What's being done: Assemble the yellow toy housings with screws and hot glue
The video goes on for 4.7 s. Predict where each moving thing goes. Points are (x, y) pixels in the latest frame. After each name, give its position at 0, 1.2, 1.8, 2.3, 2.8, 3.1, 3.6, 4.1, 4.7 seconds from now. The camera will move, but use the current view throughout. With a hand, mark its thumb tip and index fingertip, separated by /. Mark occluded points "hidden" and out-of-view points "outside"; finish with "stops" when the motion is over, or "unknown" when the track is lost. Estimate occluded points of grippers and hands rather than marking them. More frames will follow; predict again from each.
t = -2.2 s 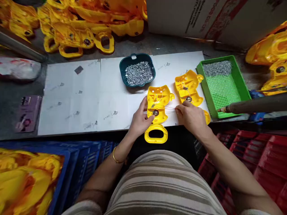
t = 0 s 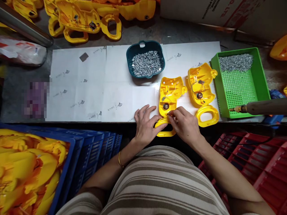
yellow toy housing with loop handle: (168, 106) (167, 106) (172, 107) (174, 109) (174, 112) (172, 112) stops
left hand: (165, 124)/(161, 119) (163, 101)/(167, 95) (173, 104)/(167, 98) (172, 114)/(171, 98) (176, 103)/(180, 87) (176, 101)/(180, 97) (175, 98)/(175, 95) (178, 103)/(172, 99) (176, 99)/(173, 98)
right hand: (169, 115)/(169, 116) (174, 122)/(167, 115) (171, 100)/(170, 98) (179, 94)/(176, 95) (184, 98)/(186, 88) (185, 98)/(182, 94) (181, 98)/(180, 97) (178, 97)/(180, 99) (176, 97)/(177, 98)

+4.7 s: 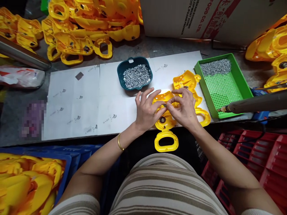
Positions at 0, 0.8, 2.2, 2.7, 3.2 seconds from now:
gray electric screwdriver: (257, 104) (257, 104) (257, 104) outside outside
right hand: (166, 104)/(168, 105) (167, 106)/(165, 103) (236, 128)/(273, 126) unknown

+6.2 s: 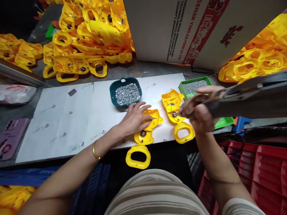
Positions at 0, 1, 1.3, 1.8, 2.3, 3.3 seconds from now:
yellow toy housing with loop handle: (176, 114) (172, 121) (171, 122) (172, 120) stops
gray electric screwdriver: (240, 99) (229, 110) (269, 114) (270, 115) (266, 114) outside
left hand: (149, 122)/(152, 120) (174, 109)/(177, 108) (173, 110)/(176, 109) (170, 107)/(168, 110) (170, 107)/(170, 108) (172, 105)/(171, 105)
right hand: (188, 105)/(190, 95) (189, 114)/(190, 106) (219, 113)/(223, 106) (222, 113)/(226, 106) (219, 113)/(224, 106) (249, 98)/(245, 101)

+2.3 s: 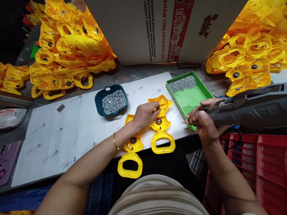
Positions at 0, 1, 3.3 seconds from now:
gray electric screwdriver: (242, 110) (283, 90) (265, 91)
right hand: (197, 112)/(203, 104) (228, 92)/(227, 95) (204, 92)/(205, 83)

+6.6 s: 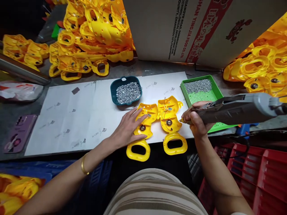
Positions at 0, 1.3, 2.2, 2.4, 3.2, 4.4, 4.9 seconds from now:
yellow toy housing with loop handle: (143, 128) (148, 122) stops
gray electric screwdriver: (235, 110) (237, 141) (209, 154) (208, 153) (212, 154) (229, 119) (214, 131)
left hand: (144, 135)/(147, 116) (137, 101)/(139, 101) (164, 147)/(161, 144) (165, 147)/(162, 144) (168, 147)/(166, 138) (175, 154)/(174, 147) (151, 118)/(152, 113)
right hand: (190, 113)/(194, 106) (215, 136)/(222, 126) (192, 156)/(191, 143) (189, 155)/(189, 145) (195, 155)/(195, 140) (185, 124)/(189, 123) (216, 129)/(211, 113)

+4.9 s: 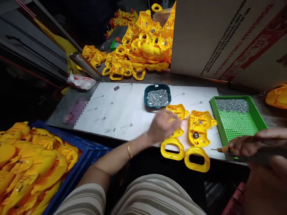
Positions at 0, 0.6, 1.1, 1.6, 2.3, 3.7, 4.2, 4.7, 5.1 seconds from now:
gray electric screwdriver: (262, 154) (264, 166) (278, 170) (277, 175) (266, 168) (262, 138) (259, 150) (256, 162) (259, 165)
small silver screw: hidden hidden (172, 112) (190, 149) (190, 150) hidden hidden hidden hidden
left hand: (178, 124)/(179, 120) (161, 97)/(161, 97) (171, 113)/(173, 112) (191, 152)/(192, 147) (190, 153)/(193, 151) (193, 165)/(199, 161) (197, 170)/(201, 165) (163, 101)/(164, 95) (163, 97)/(164, 97)
right hand: (266, 152)/(259, 134) (258, 168)/(248, 150) (262, 172)/(253, 151) (268, 182)/(256, 157) (244, 169)/(238, 149) (217, 135)/(214, 123) unknown

